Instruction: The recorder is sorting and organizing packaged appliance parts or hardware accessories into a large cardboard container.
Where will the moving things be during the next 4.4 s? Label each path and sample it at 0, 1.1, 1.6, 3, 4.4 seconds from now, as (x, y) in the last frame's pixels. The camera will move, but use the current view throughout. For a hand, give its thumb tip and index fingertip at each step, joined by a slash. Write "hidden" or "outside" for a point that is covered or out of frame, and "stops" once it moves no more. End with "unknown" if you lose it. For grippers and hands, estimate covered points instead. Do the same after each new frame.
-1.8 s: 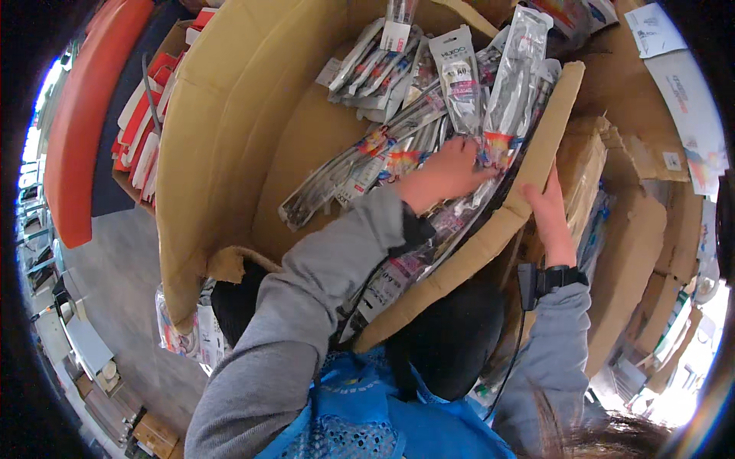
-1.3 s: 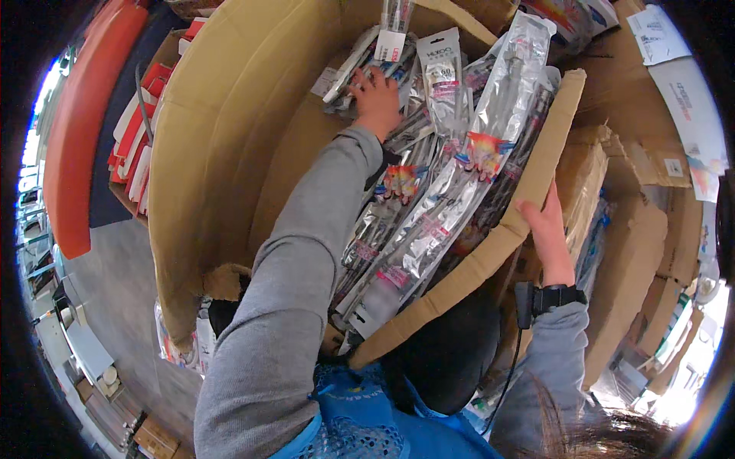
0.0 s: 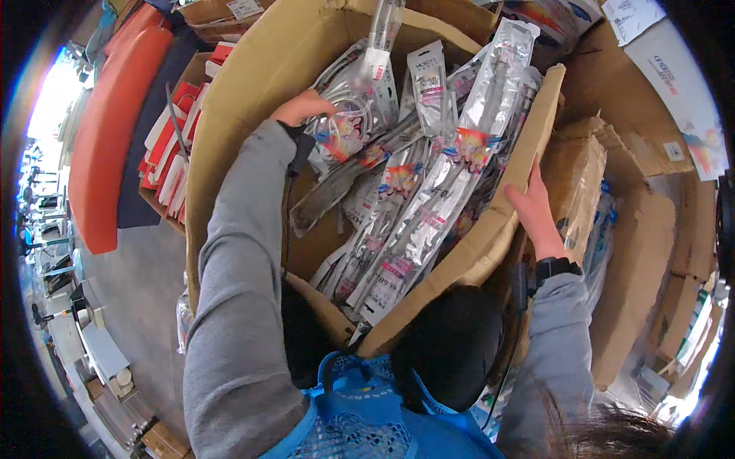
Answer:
bunch of coiled hose packets: (350, 115) (172, 410) (266, 436) hidden hidden
stack of coiled hose packets: hidden (351, 105) (351, 105) (351, 105) (340, 87)
left hand: (327, 119)/(333, 118) (186, 441)/(188, 437) (280, 454)/(281, 448) (160, 361)/(151, 348) (336, 105)/(320, 97)
right hand: (508, 187)/(534, 150) (535, 165)/(543, 143) (551, 155)/(559, 137) (533, 180)/(541, 156) (503, 183)/(518, 163)

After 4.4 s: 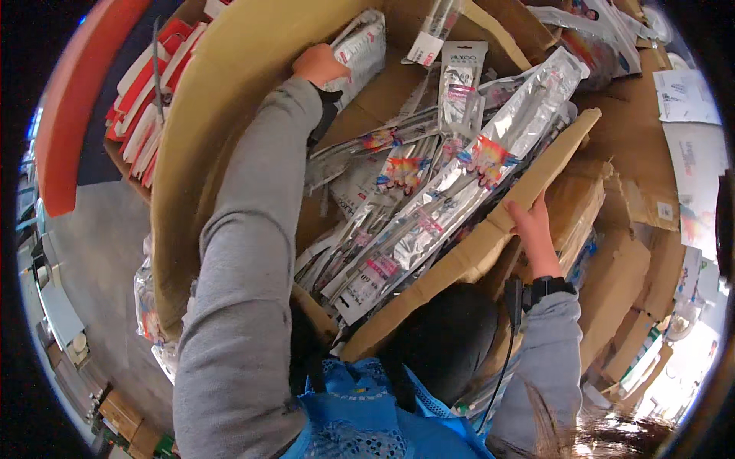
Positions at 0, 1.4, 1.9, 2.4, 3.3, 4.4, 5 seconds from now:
stack of coiled hose packets: (356, 55) (120, 283) (156, 248) stops
long clear hose package: (373, 141) (373, 141) (373, 141) (381, 133) (395, 183) (421, 186) (421, 186)
left hand: (346, 75)/(329, 62) (113, 300)/(117, 296) (142, 263)/(141, 265) (365, 144)/(365, 114) (394, 210)/(385, 208) (374, 207)/(358, 177) (404, 256)/(395, 225)
right hand: (510, 203)/(526, 184) (528, 190)/(537, 170) (521, 196)/(535, 175) (527, 211)/(538, 183) (520, 207)/(531, 179) (546, 324)/(556, 326) (534, 311)/(535, 305)

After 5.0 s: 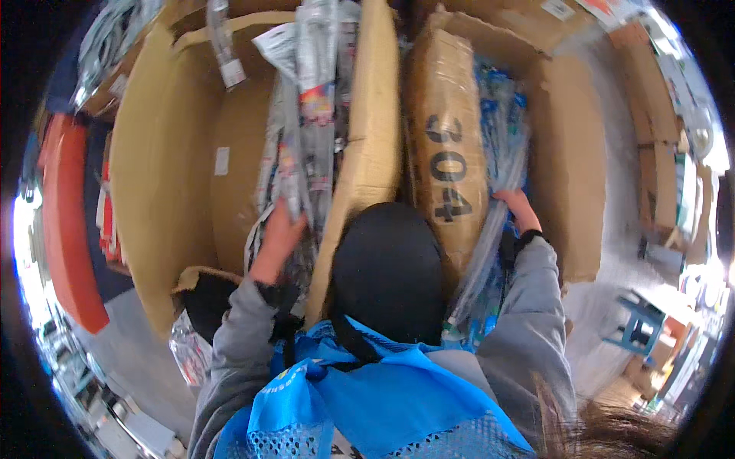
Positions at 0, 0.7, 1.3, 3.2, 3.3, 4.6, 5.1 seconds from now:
bundle of blue hose packages: (496, 212) (615, 209) (451, 200) (217, 202) (218, 198) (216, 185) (216, 185)
left hand: (305, 213)/(287, 195) (314, 210)/(282, 182) (310, 218)/(286, 185) (228, 263)/(203, 238) (226, 259)/(203, 235) (312, 223)/(282, 182) (259, 181)/(253, 171)
right hand: (498, 194)/(501, 189) (633, 231)/(629, 207) (178, 28)/(218, 15) (366, 124)/(362, 116) (366, 125)/(363, 118) (406, 114)/(394, 97) (496, 202)/(522, 184)

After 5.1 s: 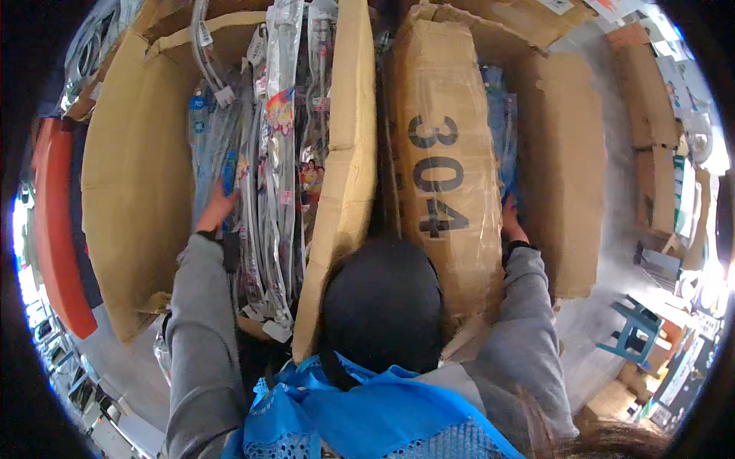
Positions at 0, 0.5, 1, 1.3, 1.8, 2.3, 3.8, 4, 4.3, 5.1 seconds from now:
coiled hose packet: (242, 176) (242, 178) (198, 201) (124, 265) (162, 401) (173, 361) hidden hidden hidden hidden
coiled hose packet: hidden hidden hidden hidden hidden hidden (191, 176) (119, 269) (139, 373) (176, 366)
left hand: (238, 188)/(232, 177) (241, 188)/(237, 186) (193, 223)/(188, 212) (133, 319)/(124, 301) (175, 422)/(176, 419) (151, 368)/(153, 369) (156, 150)/(158, 151) (90, 314)/(73, 312) (141, 411)/(137, 409) (173, 395)/(179, 400)
right hand: (488, 211)/(516, 192) (490, 210)/(508, 197) (519, 189)/(527, 177) (442, 141)/(426, 115) (364, 156)/(348, 138) (371, 129)/(363, 94) (345, 114)/(369, 59) (351, 113)/(368, 56) (355, 111)/(371, 54) (351, 114)/(365, 55)

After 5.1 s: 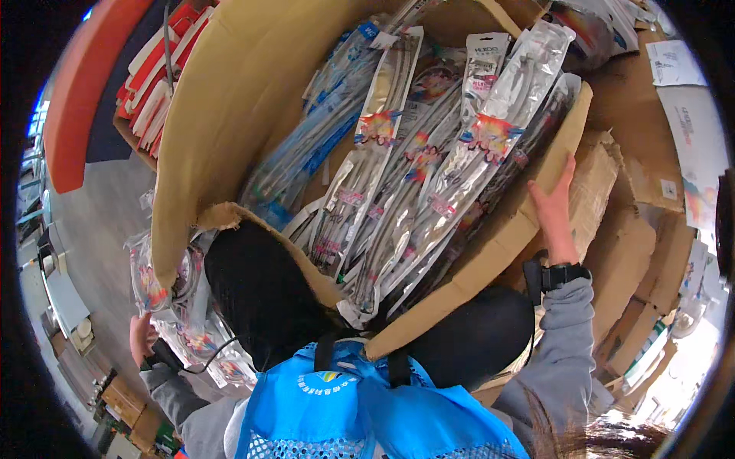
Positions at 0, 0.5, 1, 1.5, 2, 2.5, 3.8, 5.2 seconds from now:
coiled hose packet: (155, 273) (147, 258) hidden hidden hidden hidden hidden hidden
coiled hose packet: (434, 80) (435, 79) (435, 78) (428, 71) (422, 55) (416, 81) stops
bunch of white hose packets: hidden hidden hidden hidden (389, 159) (389, 159) hidden (364, 152)
left hand: (142, 309)/(144, 315) (423, 93)/(430, 81) (433, 114)/(412, 92) (418, 89)/(409, 80) (406, 56)/(394, 59) (413, 135)/(430, 124) (422, 143)/(429, 135) (363, 130)/(381, 112)

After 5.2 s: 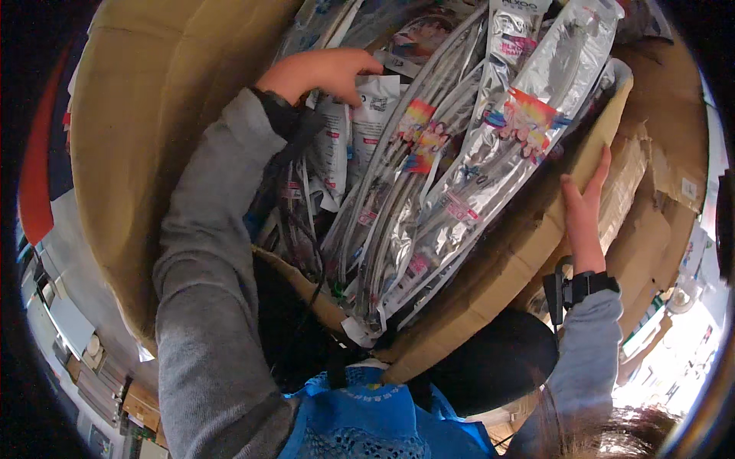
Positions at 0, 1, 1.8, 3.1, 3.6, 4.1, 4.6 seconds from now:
bunch of white hose packets: (354, 132) (331, 131) (80, 304) (135, 304) stops
white-backed hose packet: hidden hidden (324, 149) (324, 149) (321, 80) (312, 129) (95, 246)
left hand: (351, 106)/(372, 79) (298, 143)/(330, 96) unknown
right hand: (563, 178)/(605, 145) (553, 164)/(599, 139) (571, 165)/(606, 137) (570, 178)/(611, 147) (563, 178)/(606, 147) (563, 170)/(601, 140) (568, 166)/(605, 140)

